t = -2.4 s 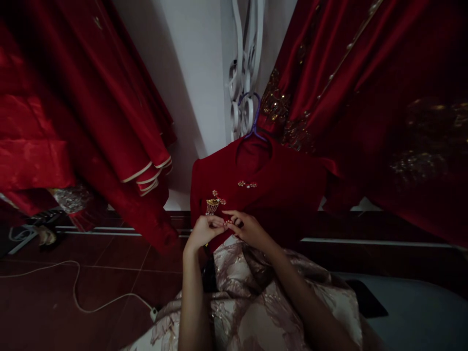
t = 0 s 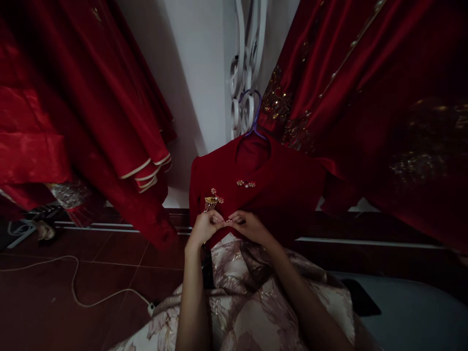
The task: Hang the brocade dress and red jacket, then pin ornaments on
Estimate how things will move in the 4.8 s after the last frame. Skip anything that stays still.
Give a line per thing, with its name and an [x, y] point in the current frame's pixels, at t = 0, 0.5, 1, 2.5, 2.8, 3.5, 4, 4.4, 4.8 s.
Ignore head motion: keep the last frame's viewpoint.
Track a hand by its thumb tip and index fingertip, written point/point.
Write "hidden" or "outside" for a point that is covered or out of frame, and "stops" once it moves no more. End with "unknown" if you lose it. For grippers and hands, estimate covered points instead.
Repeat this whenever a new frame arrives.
red jacket with jeweled clasps: [256, 193] [255, 194] [255, 194] [259, 195] [258, 195] [254, 200] [253, 163] [253, 175] [201, 232]
pink brocade dress: [247, 294] [247, 294] [247, 294] [247, 294] [247, 294] [247, 294] [247, 294] [247, 294] [260, 268]
left hand: [228, 225]/[224, 222] [217, 201]/[220, 197] [217, 200]/[218, 197] [246, 190]/[246, 182] [255, 185]/[255, 183] [226, 168]/[230, 155] [197, 157]/[199, 151] [194, 175]/[196, 173] [197, 179]/[199, 171]
right hand: [229, 224]/[228, 220] [243, 233]/[240, 230] [239, 234]/[237, 231] [246, 241]/[244, 235] [250, 240]/[245, 231] [252, 159]/[257, 153] [280, 159]/[300, 164] unknown

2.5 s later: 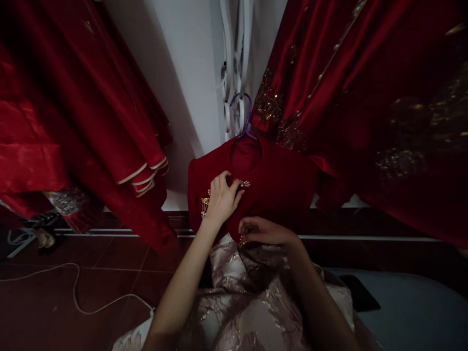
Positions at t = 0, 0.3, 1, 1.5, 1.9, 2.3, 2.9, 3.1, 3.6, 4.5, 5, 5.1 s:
red jacket with jeweled clasps: [254, 195] [254, 196] [249, 201] [248, 164] [248, 176] [199, 234] stops
pink brocade dress: [247, 295] [247, 295] [247, 295] [247, 295] [247, 295] [251, 267] [249, 270] stops
left hand: [241, 191]/[241, 183] [249, 186]/[249, 184] [221, 170]/[224, 157] [193, 160]/[195, 154] [190, 178]/[192, 176] [193, 182]/[195, 174] [189, 180]/[185, 189] [212, 195]/[207, 201] [262, 213]/[259, 209] [195, 180]/[198, 180] [180, 184]/[183, 181] [180, 183]/[185, 181]
right hand: [243, 241]/[241, 236] [245, 240]/[241, 231] [244, 161]/[250, 155] [273, 159]/[293, 163] unknown

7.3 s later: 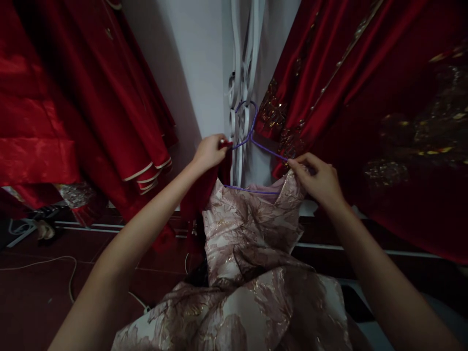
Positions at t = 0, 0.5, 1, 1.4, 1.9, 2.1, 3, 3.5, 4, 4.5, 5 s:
red jacket with jeweled clasps: [201, 193] [200, 192] [206, 177] [235, 178] [245, 178] [249, 178] [250, 177] [249, 182] stops
left hand: [225, 147]/[224, 148] [220, 148]/[216, 147] [219, 143]/[217, 146] [211, 151]/[210, 147] [218, 161]/[215, 157] [223, 167]/[219, 161] [239, 193]/[236, 192] [235, 201]/[233, 197] [239, 204]/[241, 200] stops
right hand: [291, 164]/[293, 168] [238, 174]/[230, 177] [231, 179]/[231, 174] [273, 167]/[271, 155] [330, 187]/[331, 179] [285, 172]/[287, 175] [245, 195]/[246, 190] [244, 201]/[247, 193] [245, 200]/[245, 196] [245, 202]/[244, 192] [244, 202]/[242, 190]

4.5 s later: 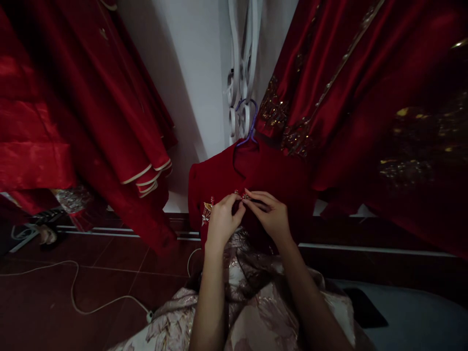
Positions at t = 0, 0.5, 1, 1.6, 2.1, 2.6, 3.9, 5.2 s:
red jacket with jeweled clasps: [252, 185] [252, 185] [253, 193] [252, 195] [250, 197] stops
left hand: [243, 205]/[246, 202] [243, 204]/[247, 204] [240, 220]/[238, 205] [242, 224]/[242, 214] [225, 212]/[222, 208] [230, 221]/[232, 219] [218, 210]/[216, 203] [211, 235]/[211, 224]
right hand: [248, 203]/[247, 193] [247, 204]/[245, 191] [257, 216]/[257, 208] [251, 215]/[245, 209] [252, 220]/[254, 202] [231, 223]/[237, 218] [223, 204]/[225, 202] [241, 228]/[238, 226]

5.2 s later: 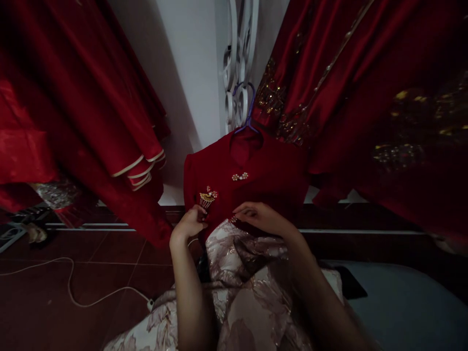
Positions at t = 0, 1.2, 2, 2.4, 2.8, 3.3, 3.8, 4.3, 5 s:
left hand: [208, 225]/[208, 215] [222, 225]/[224, 221] [227, 220]/[226, 215] [226, 220]/[226, 218] [224, 220]/[226, 220] [218, 224]/[218, 214] [222, 225]/[218, 217] [226, 223]/[219, 218] [226, 219]/[220, 217]
right hand: [238, 216]/[235, 215] [237, 215]/[237, 212] [232, 213]/[229, 210] [232, 214]/[229, 212] [230, 215]/[227, 215] [233, 213]/[233, 208] [246, 198]/[247, 198] [242, 203]/[240, 202] [229, 220]/[230, 214]

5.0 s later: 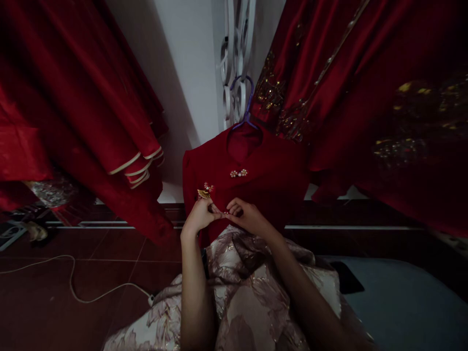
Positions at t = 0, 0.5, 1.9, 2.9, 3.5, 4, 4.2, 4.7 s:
red jacket with jeweled clasps: [246, 187] [246, 188] [253, 186] [252, 187] [250, 152] [238, 170] [196, 221] [196, 221]
pink brocade dress: [245, 285] [245, 285] [245, 285] [245, 285] [245, 285] [258, 269] [254, 263] [248, 261]
left hand: [225, 216]/[219, 214] [206, 186]/[212, 190] [245, 176]/[241, 172] [242, 170]/[240, 167] [195, 160]/[194, 146] [193, 188]/[196, 185] [192, 164]/[198, 162] [185, 166]/[184, 177]
right hand: [228, 217]/[228, 211] [236, 219]/[233, 215] [254, 234]/[249, 230] [256, 174]/[250, 173] [273, 156]/[290, 157] [301, 157]/[301, 158] [298, 153]/[295, 152] [314, 160]/[312, 159]

